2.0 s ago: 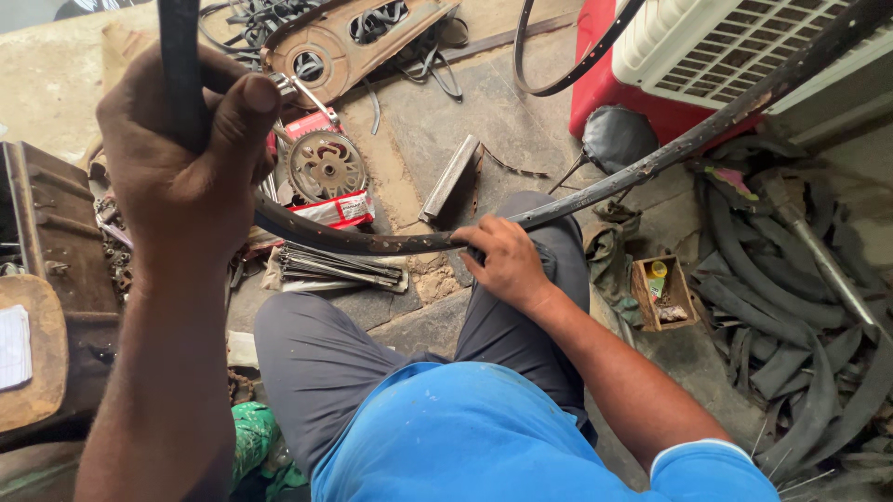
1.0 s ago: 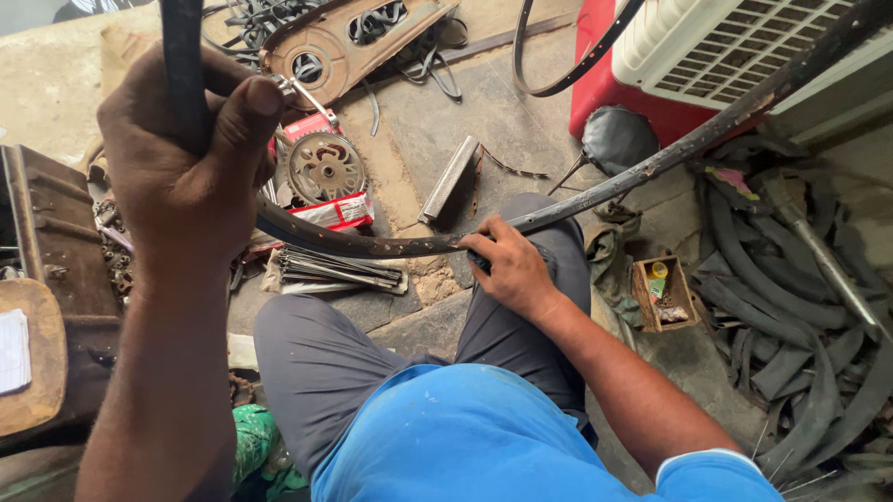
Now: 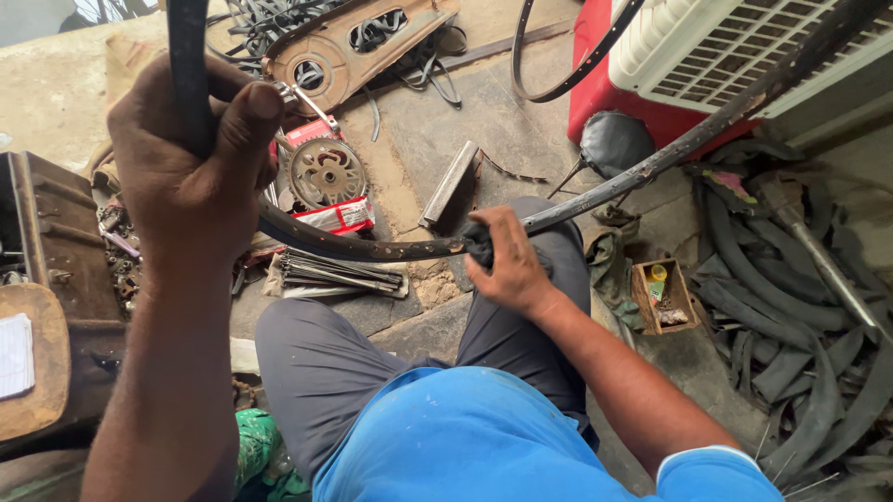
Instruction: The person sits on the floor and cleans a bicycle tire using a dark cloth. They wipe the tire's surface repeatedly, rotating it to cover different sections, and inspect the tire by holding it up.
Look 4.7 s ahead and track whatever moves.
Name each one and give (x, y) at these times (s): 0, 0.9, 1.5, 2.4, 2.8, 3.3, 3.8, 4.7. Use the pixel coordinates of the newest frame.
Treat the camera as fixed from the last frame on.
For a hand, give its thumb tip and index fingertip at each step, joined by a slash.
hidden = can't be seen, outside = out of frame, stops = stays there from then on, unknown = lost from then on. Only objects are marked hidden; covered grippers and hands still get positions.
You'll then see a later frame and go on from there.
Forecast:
dark cloth: (479, 244) (480, 256) (431, 266) (459, 256) (506, 250) (452, 251) (475, 258) (483, 265)
left hand: (267, 96)/(254, 112) (238, 84)/(226, 103) (212, 71)/(207, 98) (206, 62)/(201, 100) (217, 66)/(211, 101) (235, 76)/(228, 110) (224, 73)/(218, 102) (219, 86)/(216, 123)
right hand: (471, 256)/(476, 217) (476, 255)/(464, 220) (445, 277)/(434, 232) (468, 277)/(454, 238) (524, 220)/(524, 189) (471, 263)/(463, 249) (473, 266)/(465, 254) (489, 248)/(482, 241)

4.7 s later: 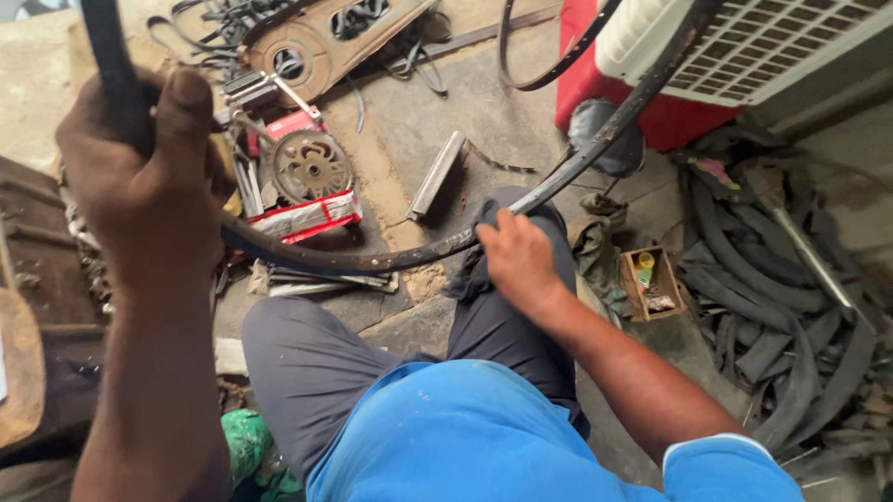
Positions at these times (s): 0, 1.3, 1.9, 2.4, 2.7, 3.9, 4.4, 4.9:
black bicycle wheel rim: (405, 259) (472, 245) (408, 245) (438, 244) (409, 252) (431, 245) (425, 116) (499, 87)
dark cloth: (474, 258) (363, 246) (439, 234) (325, 251) (481, 224) (694, 148) (680, 138) (566, 306)
left hand: (192, 76)/(191, 116) (311, 109)/(280, 117) (289, 93)/(264, 104) (285, 139)/(255, 145) (223, 141)/(217, 157) (224, 105)/(209, 132) (427, 99)/(400, 116) (522, 109)/(515, 104)
right hand: (480, 241)/(473, 233) (384, 271)/(383, 244) (435, 259)/(427, 235) (354, 285)/(349, 255) (500, 226)/(483, 206) (750, 115)/(748, 124) (710, 133)/(725, 123) (574, 315)/(579, 296)

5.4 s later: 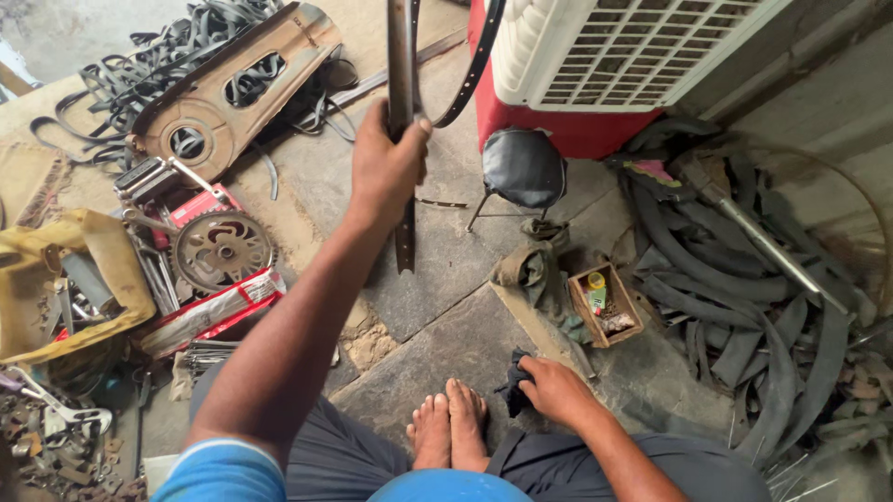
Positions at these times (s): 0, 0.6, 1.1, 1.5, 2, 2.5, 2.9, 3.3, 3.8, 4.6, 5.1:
black bicycle wheel rim: (402, 112) (467, 133) (471, 132) (464, 137) (423, 17) outside outside stops
dark cloth: (515, 383) (523, 386) (522, 388) (527, 388) (528, 381) (529, 381) (526, 378) (516, 372) (426, 349) hidden hidden
left hand: (428, 120)/(414, 109) (552, 195)/(537, 181) (560, 194)/(546, 184) (539, 198)/(524, 187) (447, 69)/(436, 55) (477, 26)/(461, 19) (471, 75)/(437, 46) (460, 317)/(453, 313) (428, 349)/(437, 351) (30, 355)/(14, 343) outside
right hand: (523, 386)/(526, 369) (532, 384)/(534, 370) (532, 386)/(536, 373) (542, 381)/(548, 370) (537, 381)/(539, 362) (533, 384)/(533, 365) (532, 383)/(534, 367) (524, 362)/(529, 347) (423, 383)/(431, 320) (257, 350)/(239, 324) (380, 298)/(362, 278)

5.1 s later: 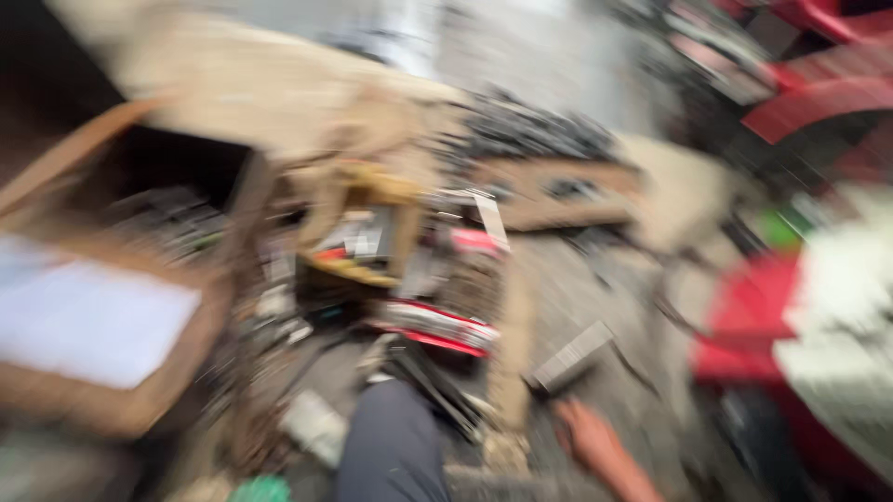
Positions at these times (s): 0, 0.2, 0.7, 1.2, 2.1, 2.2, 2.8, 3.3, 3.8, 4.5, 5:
black bicycle wheel rim: (799, 269) (799, 269) (796, 278) (736, 295) (708, 360) (683, 358) (666, 352) (635, 391) (646, 380) (626, 390) (632, 386)
left hand: (94, 213)/(13, 198) (565, 494)/(571, 456) (520, 488)/(524, 454) (514, 392)/(512, 366) (584, 431)/(577, 404) outside/(655, 480) (775, 447)/(752, 431) (802, 454)/(779, 434) (768, 465)/(752, 455) (786, 445)/(759, 430) (762, 480)/(742, 461)
right hand: (555, 427)/(551, 396) (650, 387)/(658, 375) (845, 313)/(884, 321) (764, 321)/(794, 325) (744, 440)/(773, 444) (768, 445)/(809, 432) (564, 466)/(567, 453) outside (592, 498)/(590, 484) outside outside/(768, 485)

